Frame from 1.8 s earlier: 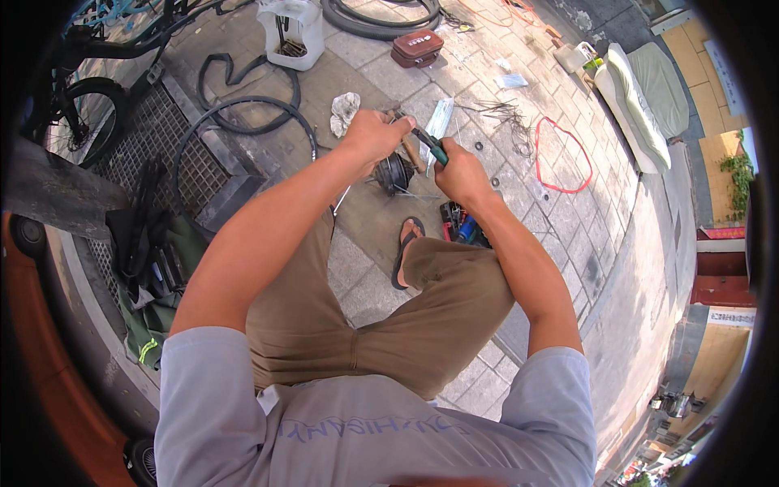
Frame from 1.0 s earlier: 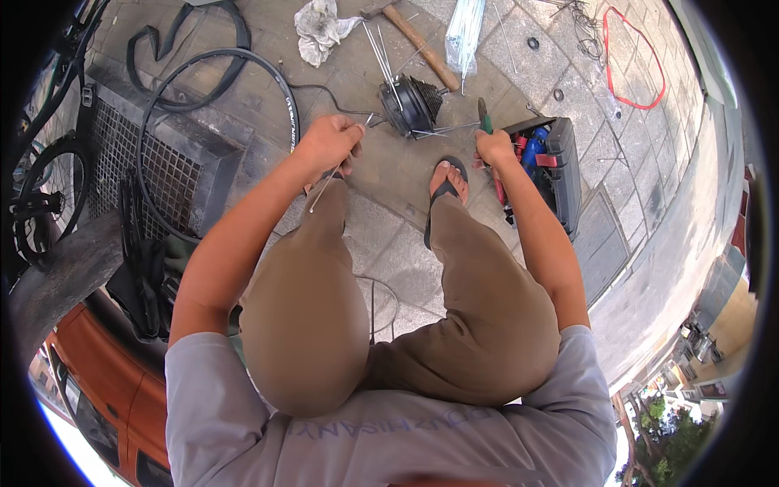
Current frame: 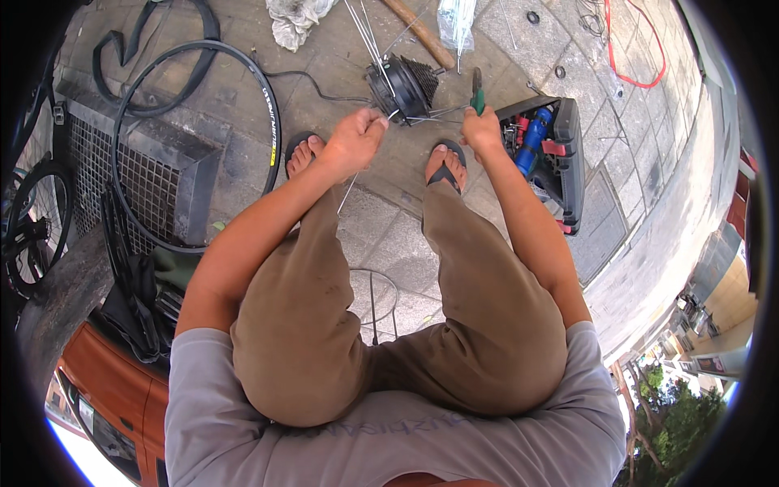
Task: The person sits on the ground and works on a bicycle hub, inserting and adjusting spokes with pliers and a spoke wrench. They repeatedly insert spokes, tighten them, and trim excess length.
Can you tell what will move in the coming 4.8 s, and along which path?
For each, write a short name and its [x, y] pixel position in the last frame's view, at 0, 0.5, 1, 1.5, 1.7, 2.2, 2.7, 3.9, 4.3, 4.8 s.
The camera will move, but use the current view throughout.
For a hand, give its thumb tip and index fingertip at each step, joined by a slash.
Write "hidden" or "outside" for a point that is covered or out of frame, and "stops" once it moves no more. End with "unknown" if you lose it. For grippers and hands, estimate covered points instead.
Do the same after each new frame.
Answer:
bent silver spoke: [362, 164] [361, 146] [357, 159] [353, 161] [358, 161] [363, 169] [356, 149] [359, 151] [365, 148] [355, 154]
left hand: [388, 122]/[386, 129] [378, 124]/[371, 121] [387, 124]/[384, 121] [384, 124]/[381, 126] [384, 123]/[382, 124] [389, 125]/[385, 126] [389, 123]/[383, 119] [372, 141]/[374, 150] [378, 134]/[380, 145] [367, 141]/[372, 152]
right hand: [467, 107]/[471, 115] [465, 108]/[472, 114] [453, 107]/[465, 106] [421, 101]/[431, 91] [416, 102]/[427, 98] [424, 118]/[423, 108] [424, 118]/[425, 105] [423, 109]/[420, 101] [417, 104]/[417, 99] [419, 101]/[420, 100]

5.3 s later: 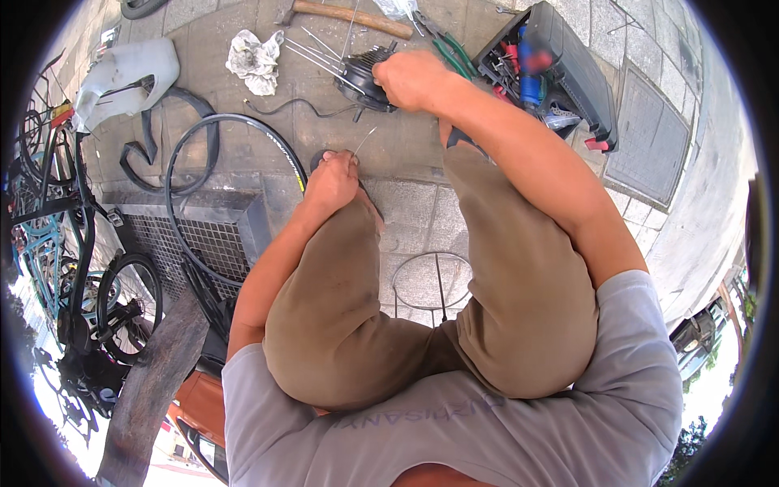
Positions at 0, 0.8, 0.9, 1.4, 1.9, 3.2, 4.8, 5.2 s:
bent silver spoke: [351, 162] [409, 51] [444, 79] [427, 83] [403, 74] [388, 100] [399, 160] [396, 146]
left hand: [351, 158]/[348, 159] [353, 80]/[323, 45] [367, 112]/[348, 53] [373, 105]/[370, 60] [376, 98]/[379, 63] [376, 96]/[382, 62] [372, 94]/[383, 57] [374, 99]/[339, 58]
right hand: [393, 86]/[390, 86] [463, 64]/[448, 55] [480, 86]/[470, 76] [459, 82]/[450, 78] [428, 58]/[420, 63] [423, 52]/[443, 66] [394, 158]/[413, 168] [396, 160]/[410, 162]

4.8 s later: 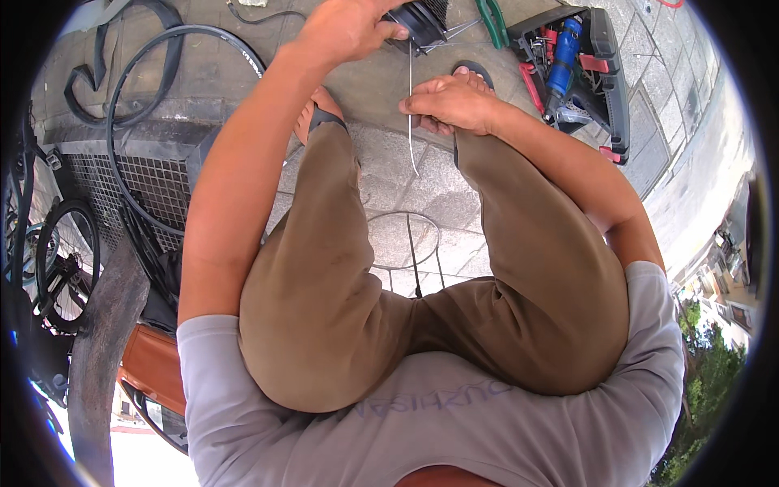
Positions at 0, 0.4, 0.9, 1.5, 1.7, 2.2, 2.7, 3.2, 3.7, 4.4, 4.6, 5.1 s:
bent silver spoke: [410, 112] [398, 93] [412, 74] [406, 74] [406, 74] hidden hidden hidden hidden hidden hidden [419, 79]
left hand: [396, 30]/outside [395, 35]/outside [397, 40]/[358, 6] [400, 44]/[354, 6] [405, 45]/[358, 7] [410, 49]/[355, 17] [411, 52]/[364, 32] [412, 52]/[365, 39] [405, 60]/[364, 36] [390, 67]/[354, 25] [391, 63]/[380, 6] [406, 69]/[429, 9]
right hand: [402, 109]/[419, 124] [395, 109]/[406, 114] [422, 95]/[425, 92] [448, 14]/[457, 29] outside/[455, 5] outside outside outside outside outside outside outside

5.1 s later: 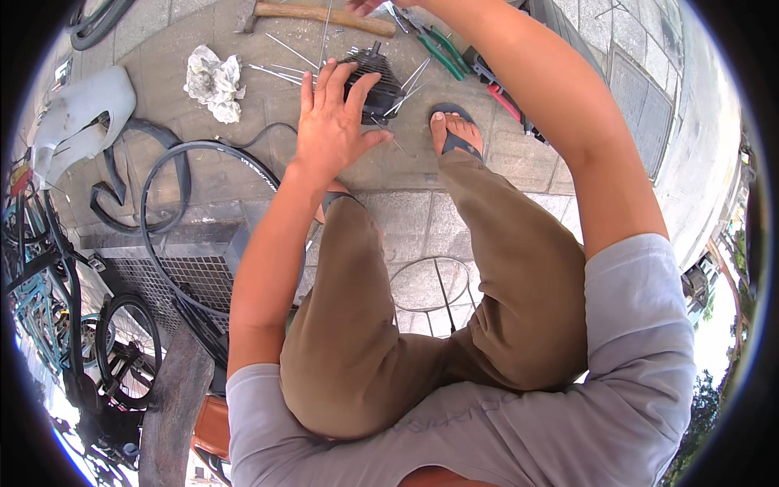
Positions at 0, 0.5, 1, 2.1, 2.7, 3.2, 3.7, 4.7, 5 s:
black bicycle hub motor: [369, 86] [345, 97] [353, 96] [328, 105] [336, 105] [337, 104] [313, 108] [315, 106] [308, 106]
bent silver spoke: [393, 142] [386, 143] [381, 144] [367, 85] [374, 91] [380, 93] [345, 68] [350, 72] [333, 59]
straight silver spoke: hidden [419, 94] [423, 111] [403, 127] [390, 115] [380, 105] [381, 97] [360, 80] [369, 78]
left hand: [379, 136]/[374, 76] [353, 141]/[330, 91] [341, 133]/[361, 79] [348, 120]/[291, 85] [358, 121]/[305, 88] [354, 121]/[308, 83] [334, 109]/[282, 87] [332, 104]/[295, 90] [326, 101]/[286, 86]
right hand: outside/[338, 2] [447, 138]/[438, 136] [452, 146]/[439, 145] [442, 149]/[422, 134] [424, 131]/[403, 115] [411, 122]/[394, 107] [416, 121]/[401, 108] [386, 96]/[364, 85] [400, 95]/[381, 84]

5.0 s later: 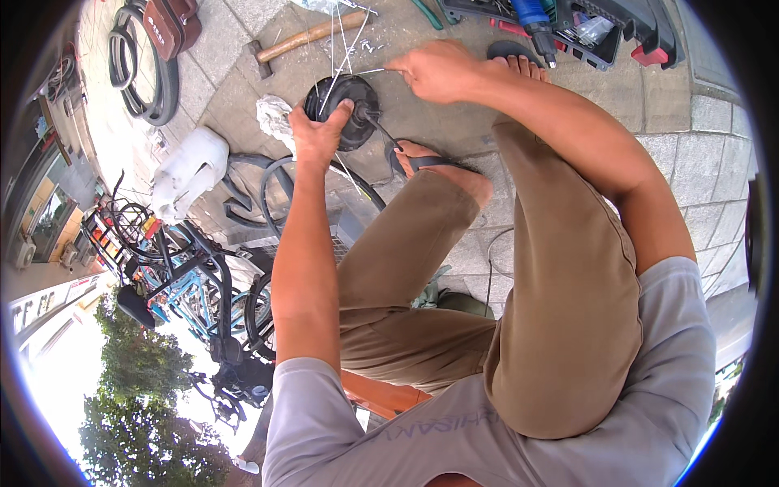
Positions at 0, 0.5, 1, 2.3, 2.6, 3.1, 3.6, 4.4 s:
bent silver spoke: [344, 62] [344, 62] [345, 59] [338, 60] [339, 62] [356, 75] [325, 56] [329, 59]
straight silver spoke: [371, 71] [375, 77] [371, 75] [392, 79] [392, 84] [390, 88] [387, 93] [343, 130]
left hand: [349, 104]/[322, 100] [346, 102]/[321, 99] [343, 101]/[322, 100] [338, 104]/[317, 100] [338, 104]/[318, 102] [342, 108]/[312, 99] [323, 91]/[315, 97] [327, 92]/[320, 85]
right hand: [407, 72]/[391, 67] [418, 80]/[400, 71] [409, 80]/[391, 70] [418, 92]/[402, 84] [426, 100]/[408, 93] [408, 91]/[396, 87] [426, 84]/[408, 78] [389, 135]/[371, 125]

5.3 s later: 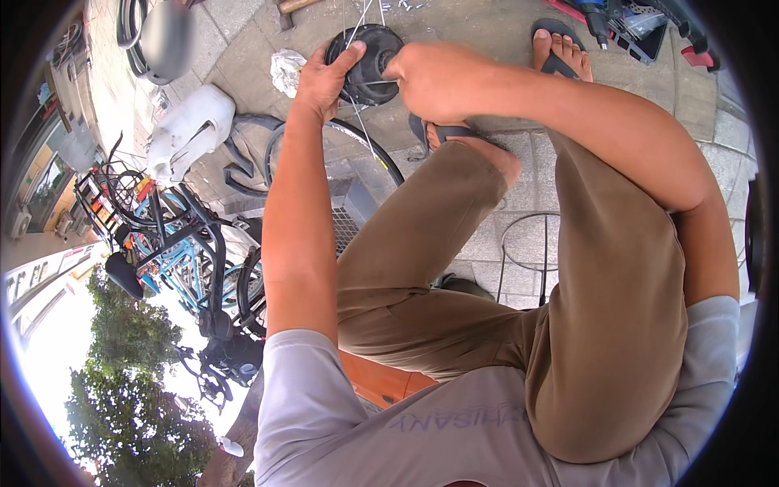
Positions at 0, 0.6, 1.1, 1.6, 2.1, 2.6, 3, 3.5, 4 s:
bent silver spoke: [363, 18] [376, 17] [361, 23] [356, 33] [352, 32] [347, 37] hidden hidden hidden
straight silver spoke: [379, 82] [396, 71] [408, 111] [389, 94] [381, 96] [403, 123] [391, 99] [384, 99] [378, 101]
left hand: [363, 39]/[360, 38] [380, 39]/[359, 36] [365, 44]/[343, 42] [370, 37]/[344, 38] [365, 34]/[345, 39] [353, 36]/[340, 42] [351, 36]/[342, 43] stops
right hand: [422, 90]/[406, 83] [441, 70]/[425, 63] [457, 110]/[441, 97] [431, 109]/[421, 87] [429, 112]/[417, 101] [448, 116]/[438, 113] [432, 111]/[438, 100] [451, 125]/[432, 105] [440, 124]/[437, 119]

